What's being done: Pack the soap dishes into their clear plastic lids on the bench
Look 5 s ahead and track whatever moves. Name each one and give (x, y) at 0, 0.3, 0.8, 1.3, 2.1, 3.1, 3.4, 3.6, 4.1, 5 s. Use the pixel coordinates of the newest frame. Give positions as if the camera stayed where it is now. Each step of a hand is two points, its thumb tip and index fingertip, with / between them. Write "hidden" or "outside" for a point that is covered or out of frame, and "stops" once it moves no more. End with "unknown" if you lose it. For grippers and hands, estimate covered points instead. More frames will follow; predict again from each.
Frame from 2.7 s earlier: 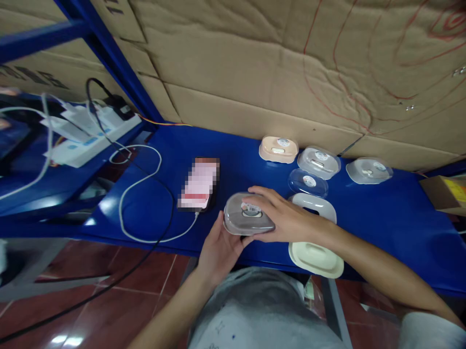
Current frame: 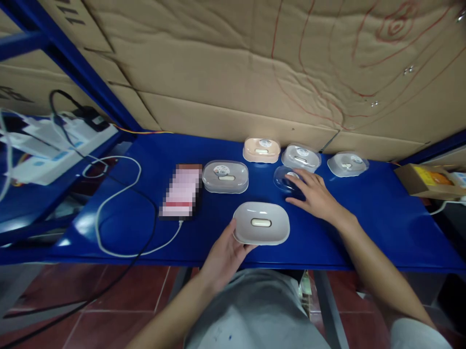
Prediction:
grey slotted soap tray: (261, 223) (265, 221) (263, 219) (259, 219) (262, 220) (259, 226) (259, 224) (261, 226) (261, 217) (270, 173)
clear plastic lid with sticker: (291, 180) (285, 183) (263, 215) (260, 215) (263, 216) (260, 221) (259, 220) (261, 222) (262, 213) (270, 170)
left hand: (235, 217)/(246, 209) (240, 214)/(252, 209) (238, 214)/(253, 208) (237, 215)/(250, 208) (237, 215)/(251, 209) (230, 213)/(247, 207) (231, 214)/(249, 211) (233, 215)/(249, 212) (232, 214)/(246, 205) (246, 222)/(258, 216)
right hand: (289, 195)/(286, 175) (281, 197)/(279, 177) (269, 239)/(259, 210) (264, 242)/(255, 209) (269, 243)/(257, 209) (273, 252)/(262, 218) (277, 267)/(260, 221) (275, 247)/(263, 218) (269, 242)/(261, 212) (327, 170)/(339, 156)

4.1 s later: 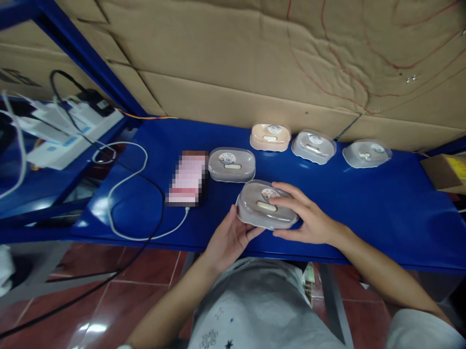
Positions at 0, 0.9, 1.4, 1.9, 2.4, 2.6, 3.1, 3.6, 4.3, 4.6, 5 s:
grey soap dish with clear lid: (232, 165) (232, 165) (232, 165) (232, 165) (232, 165) (232, 165) (230, 152) (231, 151) (229, 146) (228, 136) (228, 136)
grey slotted soap tray: (267, 207) (278, 162) (278, 162) (278, 162) (278, 162) (278, 162) (278, 162) (278, 162) (278, 162) (277, 162) (282, 173)
clear plastic lid with sticker: (268, 204) (278, 159) (278, 159) (278, 159) (278, 159) (278, 159) (278, 159) (278, 159) (278, 159) (277, 158) (282, 170)
clear plastic lid with sticker: (367, 152) (367, 155) (318, 196) (273, 192) (264, 211) (265, 202) (237, 184) (237, 182) (236, 175) (236, 161) (236, 161)
grey slotted soap tray: (366, 155) (365, 158) (317, 199) (273, 195) (263, 216) (253, 233) (247, 244) (239, 234) (229, 207) (234, 191) (234, 191)
cream soap dish base: hidden hidden hidden hidden hidden (253, 233) (247, 244) (237, 247) (235, 254) (233, 239) (235, 230)
left hand: (237, 203)/(252, 195) (251, 212)/(265, 206) (270, 241)/(272, 221) (254, 207)/(243, 179) (259, 233)/(246, 189) (239, 234)/(231, 206) (236, 266)/(239, 241) (233, 265)/(211, 219) (221, 273)/(231, 249) (220, 259)/(231, 239) (226, 252)/(236, 236)
right hand: (276, 233)/(268, 202) (341, 160)/(356, 144) (319, 215)/(319, 182) (271, 212)/(273, 177) (265, 236)/(263, 193) (265, 226)/(267, 192) (238, 198)/(237, 176) (249, 262)/(230, 220) (235, 241)/(226, 205) (267, 179)/(263, 156) (280, 186)/(281, 164)

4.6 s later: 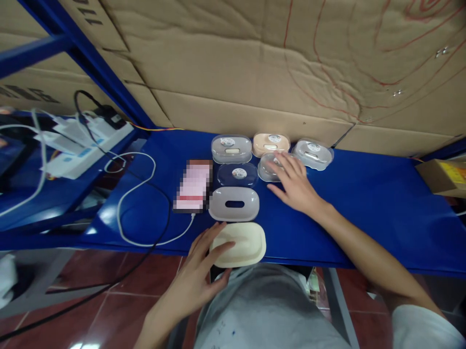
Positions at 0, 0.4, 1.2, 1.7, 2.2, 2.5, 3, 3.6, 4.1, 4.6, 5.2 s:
cream soap dish base: hidden hidden (301, 222) (310, 219) (307, 224) (304, 242) (300, 243) (292, 242) stops
grey slotted soap tray: (278, 170) (283, 180) (296, 221) (296, 206) (298, 206) (287, 195) stops
clear plastic lid with sticker: (278, 166) (283, 177) (289, 173) stops
grey slotted soap tray: (234, 204) (234, 204) (234, 204) (234, 204) (234, 204) (234, 204) (234, 204) (234, 204) (235, 202) (234, 236) (228, 236)
cream soap dish base: (238, 244) (240, 235) (241, 235) (241, 235) (241, 235) (241, 235) (241, 235) (227, 268) (228, 251) (234, 238) (229, 238)
left hand: (225, 265)/(236, 245) (231, 257)/(241, 241) (288, 241)/(299, 234) (288, 227)/(301, 216) (290, 234)/(299, 230) (288, 266)/(295, 261) (249, 276)/(263, 272) (213, 264)/(233, 260) (197, 247)/(223, 241) (205, 239)/(224, 231) (202, 234)/(222, 221)
right hand: (269, 186)/(264, 164) (281, 192)/(282, 171) (288, 189)/(284, 170) (300, 220)/(283, 198) (302, 208)/(287, 200) (287, 212)/(280, 190) (280, 243)/(267, 230) (245, 300)/(236, 294) (245, 219)/(237, 212) (252, 261)/(238, 253) (246, 260)/(230, 253)

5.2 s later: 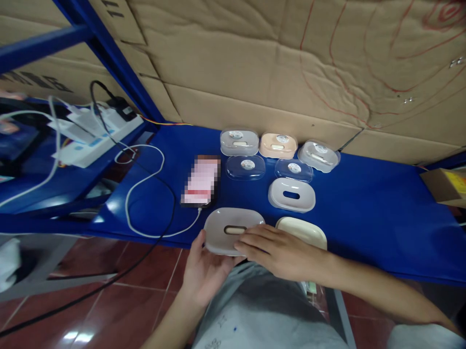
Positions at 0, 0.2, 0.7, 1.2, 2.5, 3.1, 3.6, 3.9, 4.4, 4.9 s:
cream soap dish base: (303, 234) (303, 234) (303, 234) (303, 234) (303, 234) (303, 234) (303, 234) (303, 234) (284, 238) (275, 225)
clear plastic lid with sticker: (246, 168) (246, 168) (246, 168) (244, 178) (241, 227) (238, 225) (240, 171) stops
grey slotted soap tray: (234, 231) (236, 228) (239, 229) (238, 229) (239, 230) (236, 229) (240, 174) stops
left hand: (208, 227)/(228, 216) (207, 222)/(229, 214) (211, 226)/(228, 210) (212, 223)/(231, 211) (215, 222)/(235, 216) (213, 221)/(234, 215) (220, 222)/(238, 208) (225, 226)/(243, 216) (247, 238)/(258, 224) (251, 226)/(261, 220)
right hand: (251, 255)/(236, 247) (252, 250)/(236, 244) (243, 205)/(230, 194) (245, 194)/(236, 165) (245, 257)/(233, 214) (245, 253)/(231, 212) (246, 190)/(235, 158) (269, 212)/(257, 189) (281, 262)/(272, 235) (294, 208)/(289, 198)

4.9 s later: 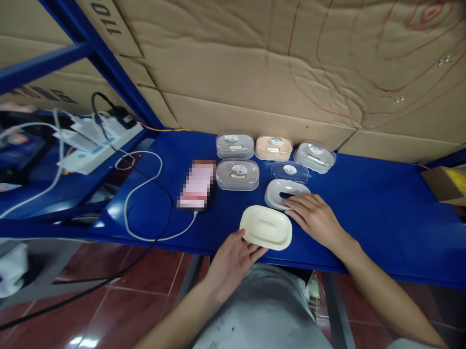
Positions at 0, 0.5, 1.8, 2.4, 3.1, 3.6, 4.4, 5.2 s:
cream soap dish base: (266, 228) (269, 222) (268, 211) hidden hidden hidden hidden hidden
grey slotted soap tray: (287, 195) (267, 221) (268, 211) (267, 210) (286, 183) stops
clear plastic lid with sticker: (290, 172) (290, 172) (278, 198) (268, 207) (286, 179) stops
clear plastic lid with sticker: (315, 156) (315, 156) (315, 156) (315, 156) (313, 154) (330, 167) (283, 212) (283, 199)
grey slotted soap tray: (314, 159) (314, 159) (314, 159) (314, 159) (312, 158) (325, 172) (265, 236) (266, 243)
cream soap dish base: hidden hidden hidden hidden hidden (320, 178) (265, 237) (266, 244)
left hand: (245, 229)/(255, 223) (247, 219)/(259, 213) (249, 209)/(257, 197) (247, 206)/(258, 197) (259, 214)/(268, 208) (261, 219)/(271, 203) (248, 247)/(249, 227) (263, 270)/(244, 221)
right hand: (289, 210)/(284, 201) (270, 247)/(258, 236) (278, 214)/(277, 184) (269, 231)/(268, 192) (307, 167)/(319, 144) (319, 178)/(332, 153) (282, 232)/(279, 202) (279, 272)/(267, 221)

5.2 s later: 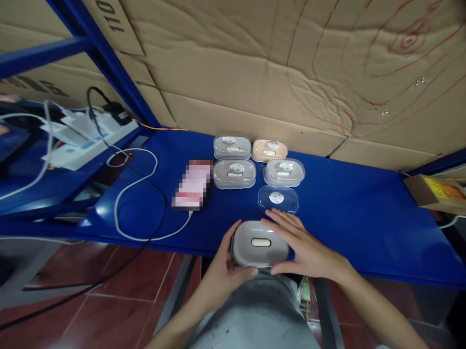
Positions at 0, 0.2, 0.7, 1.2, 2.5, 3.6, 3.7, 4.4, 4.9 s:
grey slotted soap tray: (284, 174) (284, 174) (284, 174) (291, 174) (306, 161) stops
clear plastic lid with sticker: (284, 171) (284, 171) (284, 171) (291, 171) (306, 158) stops
clear plastic lid with sticker: (234, 172) (234, 172) (234, 172) (234, 172) (234, 172) (234, 172) (233, 173) (245, 204) (248, 174)
grey slotted soap tray: (234, 174) (234, 174) (234, 174) (234, 174) (234, 174) (234, 174) (233, 175) (244, 209) (237, 226)
clear plastic lid with sticker: (278, 200) (278, 200) (276, 200) (280, 200) (289, 191) (291, 176) stops
grey slotted soap tray: (261, 243) (263, 246) (265, 249) (265, 248) (283, 216) (298, 201) stops
cream soap dish base: (261, 244) (263, 247) (265, 249) (265, 249) (273, 260) (283, 235) stops
left hand: (258, 269)/(239, 222) (260, 271)/(243, 224) (259, 274)/(244, 227) (259, 272)/(243, 227) (264, 284)/(263, 243) (246, 215)/(246, 191) (244, 205)/(243, 181) (240, 222)/(231, 191) (233, 245)/(211, 206)
right hand: (273, 272)/(262, 221) (269, 274)/(259, 230) (278, 228)/(273, 201) (280, 210)/(281, 184) (280, 234)/(276, 210) (266, 223)/(256, 208) (265, 222)/(256, 208) (245, 227)/(233, 188) (240, 188)/(244, 163)

